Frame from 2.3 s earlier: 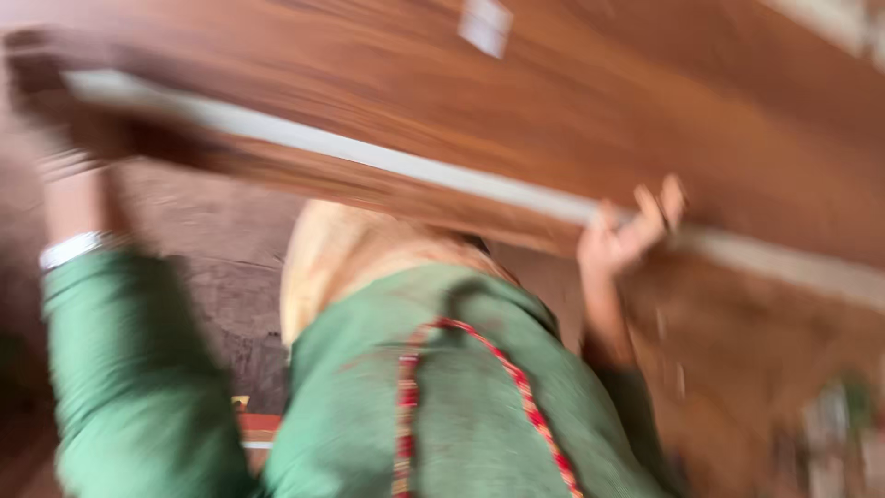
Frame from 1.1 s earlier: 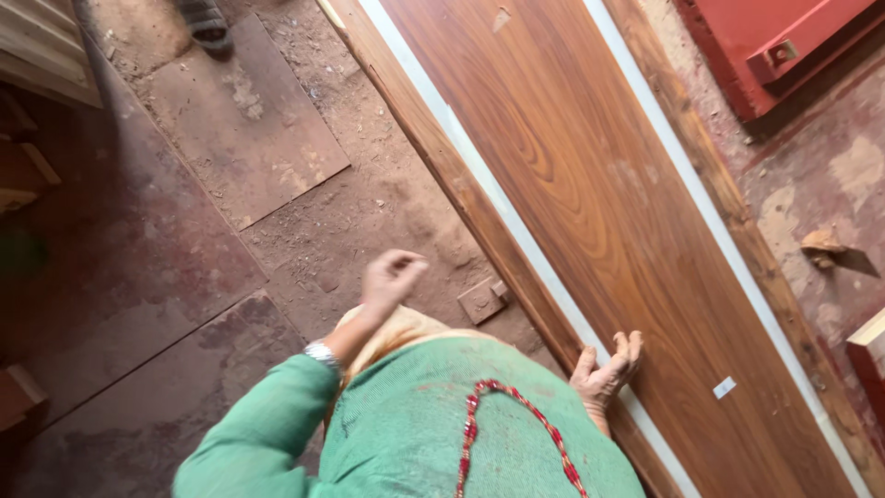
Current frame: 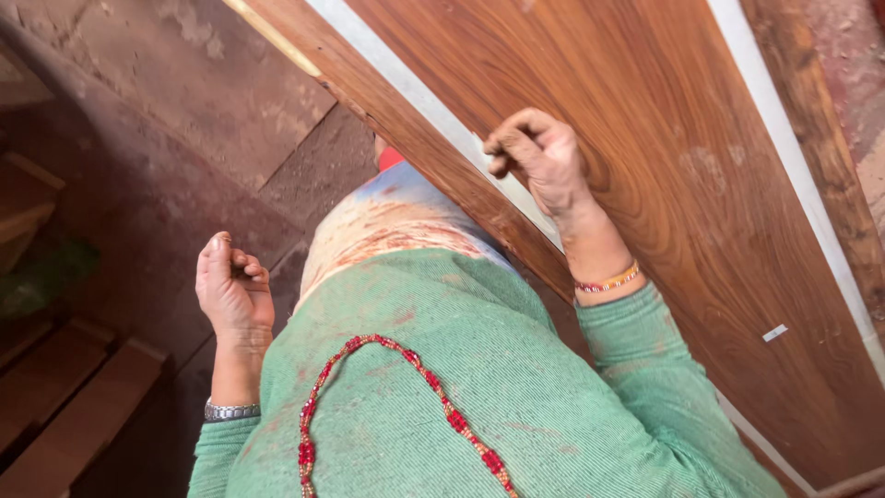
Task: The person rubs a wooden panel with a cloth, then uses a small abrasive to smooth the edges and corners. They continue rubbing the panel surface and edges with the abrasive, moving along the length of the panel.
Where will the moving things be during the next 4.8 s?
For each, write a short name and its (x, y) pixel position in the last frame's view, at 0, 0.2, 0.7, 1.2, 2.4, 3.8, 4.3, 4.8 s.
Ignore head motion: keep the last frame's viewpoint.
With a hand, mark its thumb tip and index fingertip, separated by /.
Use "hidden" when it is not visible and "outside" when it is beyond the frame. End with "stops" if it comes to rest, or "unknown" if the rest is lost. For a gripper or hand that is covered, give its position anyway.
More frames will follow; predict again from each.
small brown lump of putty: (495, 155) (446, 135) (397, 121) (382, 120) hidden hidden (313, 134) (287, 71)
left hand: (219, 242)/(225, 241) (201, 236)/(211, 236) (165, 187)/(174, 187) (174, 191)/(182, 191) (204, 218)/(214, 217) (199, 181)/(211, 181) (291, 175)/(303, 173) (292, 91)/(296, 106)
right hand: (506, 135)/(503, 141) (444, 119)/(447, 118) (406, 123)/(393, 118) (389, 123)/(381, 116) (410, 141)/(383, 113) (452, 189)/(427, 165) (326, 150)/(313, 129) (286, 85)/(276, 65)

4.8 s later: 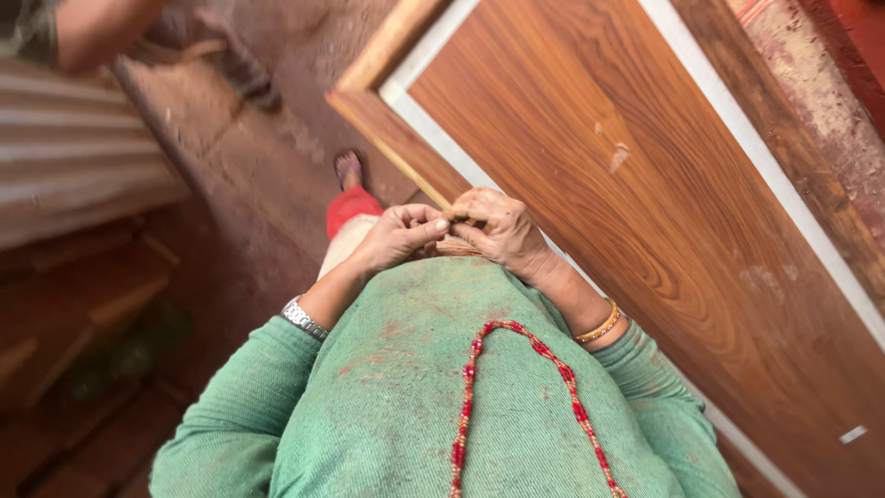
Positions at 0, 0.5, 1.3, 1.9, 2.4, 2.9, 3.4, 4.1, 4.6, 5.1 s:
small brown lump of putty: (454, 217) (370, 143) (456, 198) (630, 386) (607, 392) (585, 359) (570, 317) (469, 171) (478, 214) (558, 328)
left hand: (442, 222)/(439, 230) (369, 159)/(368, 166) (418, 145)/(420, 144) outside outside/(302, 20) (289, 9)/(301, 39) outside/(378, 32) (460, 72)/(469, 119) (486, 136)/(494, 185) (567, 286)/(555, 324)
right hand: (451, 226)/(448, 213) (369, 155)/(369, 147) (481, 199)/(481, 197) (633, 386)/(637, 385) (614, 391)/(622, 391) (593, 360)/(590, 357) (578, 313)/(571, 309) (448, 175)/(470, 163) (445, 218)/(467, 208) (547, 359)/(556, 345)

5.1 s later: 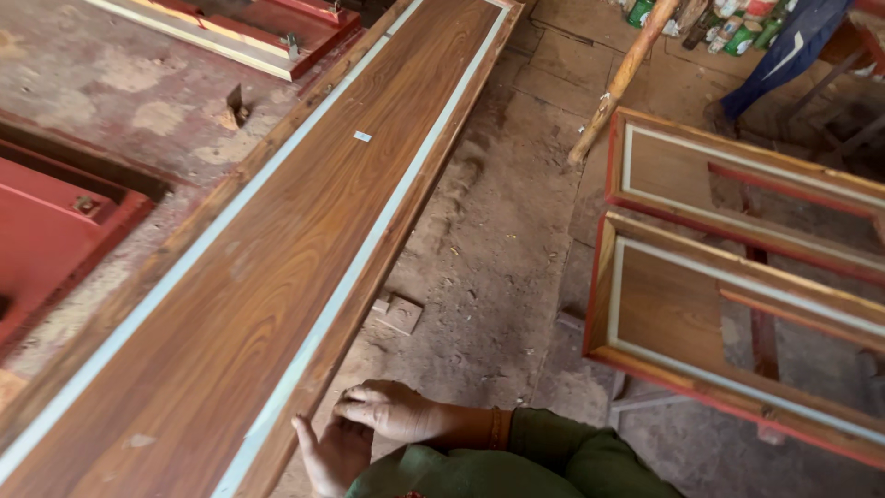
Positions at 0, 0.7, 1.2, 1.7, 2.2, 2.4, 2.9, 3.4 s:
small brown lump of putty: (324, 416) (426, 273) (404, 163) (386, 161) (397, 106) (392, 107) (374, 106) (281, 94)
left hand: (289, 421)/(350, 395) (367, 264)/(423, 266) (344, 174)/(399, 171) (350, 171)/(378, 163) (335, 171)/(350, 157) (311, 176)/(313, 178) (315, 178)/(281, 177) (316, 183)/(281, 183)
right hand: (353, 416)/(339, 412) (429, 271)/(420, 267) (407, 166)/(398, 160) (399, 164)/(385, 160) (406, 102)/(393, 101) (398, 101)/(386, 102) (377, 99)/(370, 104) (281, 91)/(278, 91)

